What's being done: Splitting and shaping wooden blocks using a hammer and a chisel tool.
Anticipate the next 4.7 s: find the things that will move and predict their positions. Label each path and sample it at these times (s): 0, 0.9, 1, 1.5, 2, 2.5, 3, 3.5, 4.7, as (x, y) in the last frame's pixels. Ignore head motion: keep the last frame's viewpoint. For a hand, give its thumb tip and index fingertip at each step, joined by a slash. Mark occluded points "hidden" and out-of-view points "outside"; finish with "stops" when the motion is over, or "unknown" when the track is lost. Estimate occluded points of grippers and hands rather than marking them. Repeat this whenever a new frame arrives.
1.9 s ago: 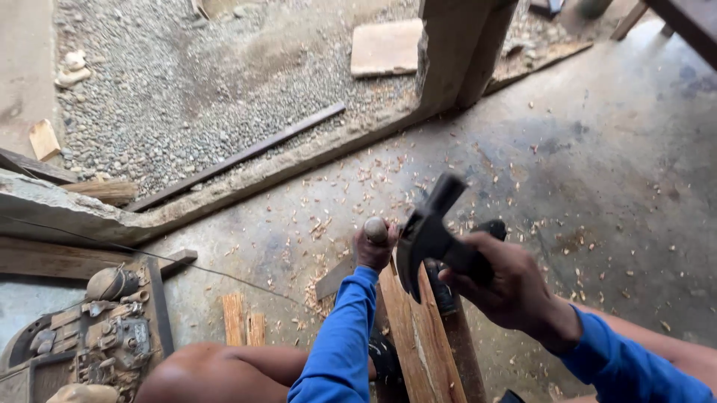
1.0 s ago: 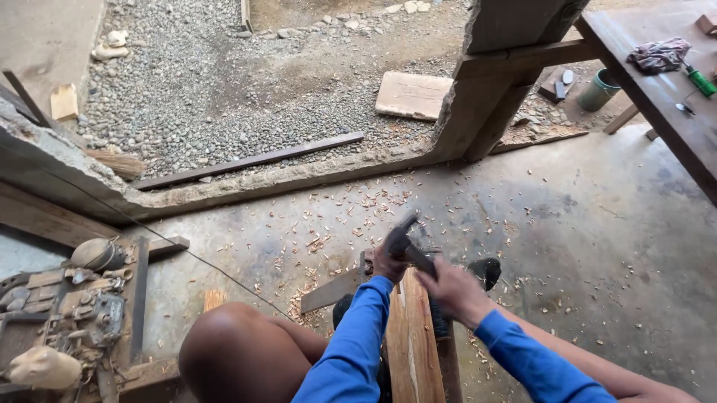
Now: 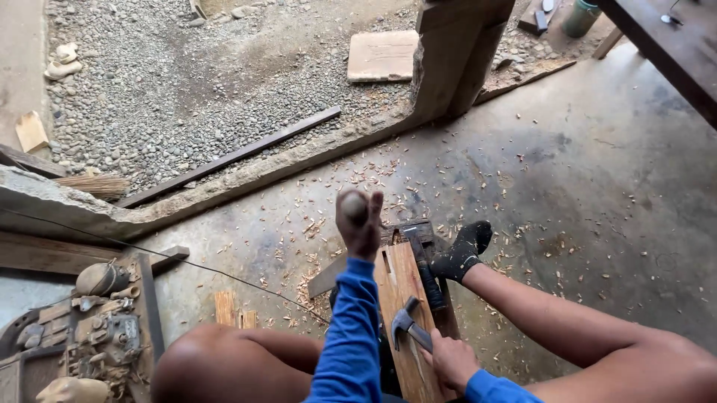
claw hammer: (412, 329) (448, 308) (446, 301) (639, 314) (650, 238) (438, 314) (413, 344) (414, 346) (491, 310)
chisel with pale wooden handle: (355, 210) (382, 259) (391, 266) (395, 260) (396, 255) (394, 260) (392, 234) (376, 211) (367, 279)
chisel with black handle: (428, 280) (428, 280) (428, 280) (428, 280) (428, 280) (428, 280) (428, 280) (428, 280) (439, 300)
left hand: (378, 195)/(363, 194) (403, 261)/(391, 252) (411, 269)/(400, 260) (412, 262)/(404, 255) (413, 259)/(405, 248) (414, 262)/(406, 251) (410, 219)/(406, 224) (387, 190)/(382, 195) (445, 334)/(449, 299)
right hand: (424, 329)/(429, 337) (447, 324)/(456, 339) (445, 321)/(453, 334) (545, 323)/(534, 259) (502, 242)/(506, 260) (445, 333)/(455, 330) (422, 369)/(439, 361) (421, 367)/(439, 361) (485, 334)/(483, 347)

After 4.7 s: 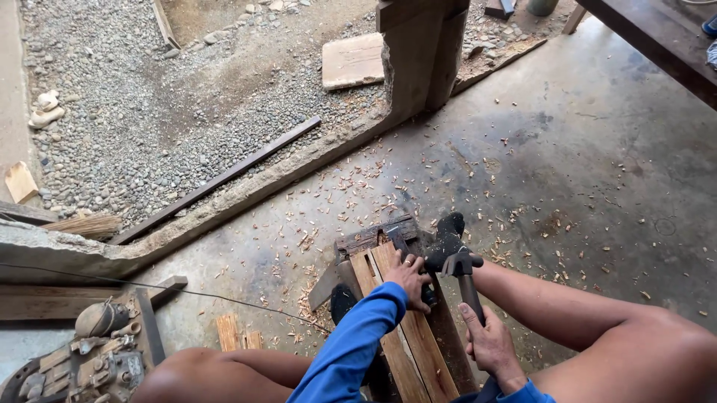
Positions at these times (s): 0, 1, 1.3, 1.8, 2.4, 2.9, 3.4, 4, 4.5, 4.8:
claw hammer: (466, 282) (348, 221) (320, 243) (334, 249) (458, 276) (442, 283) (439, 275) (419, 246) (387, 230) (367, 208)
chisel with black handle: (419, 280) (366, 295) (371, 277) (380, 274) (334, 246) (339, 231) (357, 224) (372, 234) (378, 240) (377, 241)
left hand: (429, 312)/(430, 278) (361, 271)/(361, 279) (374, 272)/(356, 276) (383, 271)/(370, 277) (332, 221)/(329, 226) (344, 213)/(339, 214) (375, 217)/(364, 213) (388, 235)/(379, 230) (391, 242)/(382, 233) (389, 242)/(380, 233)
right hand: (462, 306)/(463, 319) (365, 239)/(366, 219) (331, 246)/(334, 236) (352, 253)/(353, 245) (455, 302)/(459, 278) (439, 308)/(447, 284) (436, 300)/(442, 278) (425, 279)/(431, 250) (393, 257)/(406, 247) (369, 258)/(391, 228)

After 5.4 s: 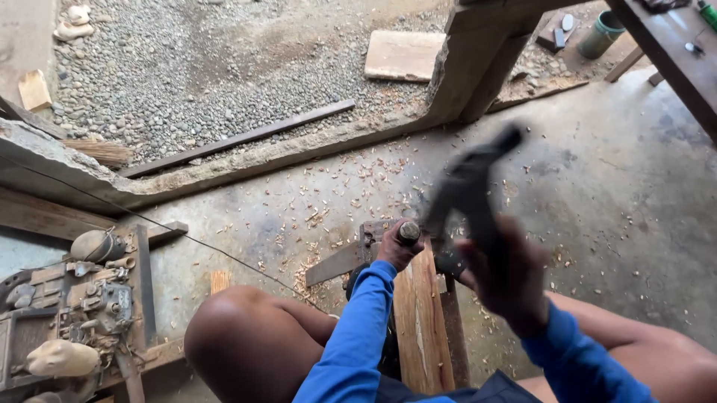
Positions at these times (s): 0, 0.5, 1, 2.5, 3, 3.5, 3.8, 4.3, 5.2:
claw hammer: (475, 201) (451, 276) (470, 297) (653, 285) (465, 292) (475, 291) (472, 289) (470, 293) (464, 291)
chisel with black handle: (408, 235) (400, 214) (411, 234) (409, 240) (404, 218) (402, 228) (405, 222) (409, 242) (395, 227)
left hand: (424, 241)/(414, 222) (417, 217)/(408, 207) (430, 241)/(423, 229) (425, 244)/(418, 232) (426, 224)/(418, 220) (424, 225)/(411, 224) (430, 224)/(417, 222) (429, 250)/(418, 241) (417, 226)/(407, 219)
right hand: (452, 262)/(471, 239) (447, 301)/(451, 292) (464, 320)/(465, 334) (512, 259)/(515, 243) (459, 316)/(461, 331) (467, 309)/(462, 325) (464, 309)/(461, 327) stops

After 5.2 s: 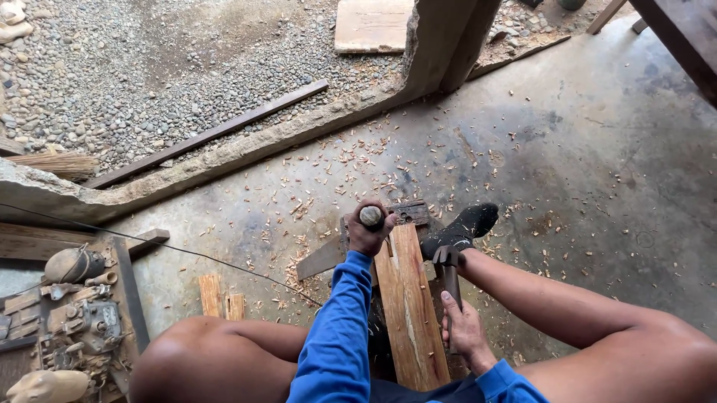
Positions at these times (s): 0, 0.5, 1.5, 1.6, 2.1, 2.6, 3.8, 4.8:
claw hammer: (449, 278) (449, 275) (402, 213) (398, 215) (410, 238) (418, 254) (453, 318) (394, 270)
chisel with black handle: (372, 219) (378, 223) hidden hidden hidden hidden (369, 254) (382, 263)
left hand: (395, 216)/(384, 210) (401, 220)/(392, 212) (406, 233)/(394, 220) (415, 234)/(404, 223) (640, 310)/(641, 292) (630, 311)/(629, 295) (389, 247)/(382, 244) (403, 248)/(397, 241)
right hand: (445, 295)/(445, 314) (446, 293)/(447, 313) (419, 254)/(438, 246) (419, 251)/(437, 244) (491, 300)/(499, 310) (436, 340)/(434, 348) (447, 342)/(448, 358) (412, 300)/(431, 289)

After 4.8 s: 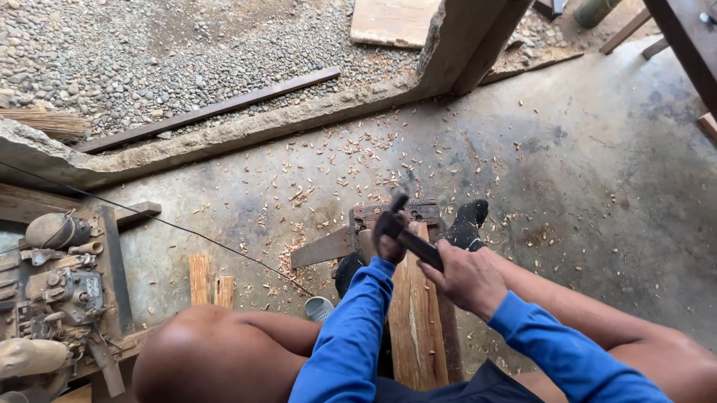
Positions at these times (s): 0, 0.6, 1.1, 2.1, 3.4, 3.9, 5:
claw hammer: (410, 238) (481, 244) (405, 233) (432, 219) (462, 269) (460, 241) (615, 361)
chisel with black handle: (389, 237) (381, 224) (387, 242) (406, 220) (388, 221) (394, 232) (412, 229)
left hand: (411, 225)/(406, 218) (401, 222)/(395, 219) (399, 222)/(400, 221) (424, 220)/(416, 212) (412, 220)/(403, 218) (416, 228)/(408, 225) (430, 232)/(421, 225)
right hand: (425, 267)/(444, 259) (468, 284)/(485, 258) (418, 259)/(444, 250) (443, 251)/(461, 245) (458, 297)/(459, 310) (454, 287)/(452, 272) (500, 323)/(507, 286)

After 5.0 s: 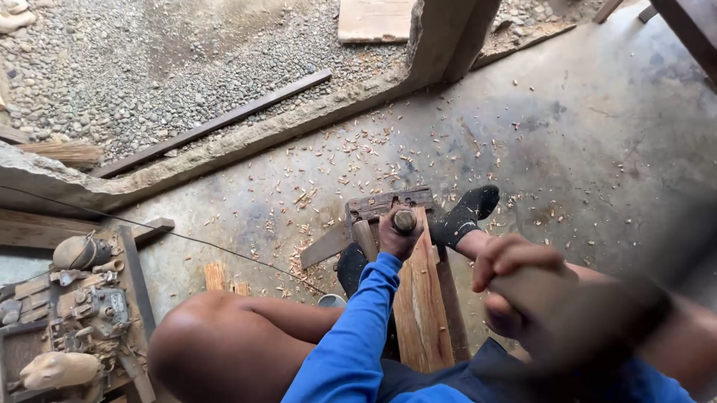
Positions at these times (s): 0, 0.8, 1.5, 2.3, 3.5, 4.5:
claw hammer: (583, 313) (432, 247) (458, 250) (493, 204) (459, 243) (459, 244)
chisel with black handle: (403, 222) (393, 224) (387, 216) (395, 210) (321, 223) (339, 229)
left hand: (422, 222)/(412, 216) (407, 213)/(393, 203) (406, 211)/(396, 208) (413, 208)/(404, 204) (332, 217)/(310, 221) (367, 250)/(346, 235)
right hand: (472, 290)/(481, 257) (440, 270)/(454, 257) (453, 276)/(457, 268) (449, 254)/(472, 232) (454, 265)/(457, 282) (452, 263)/(453, 278)

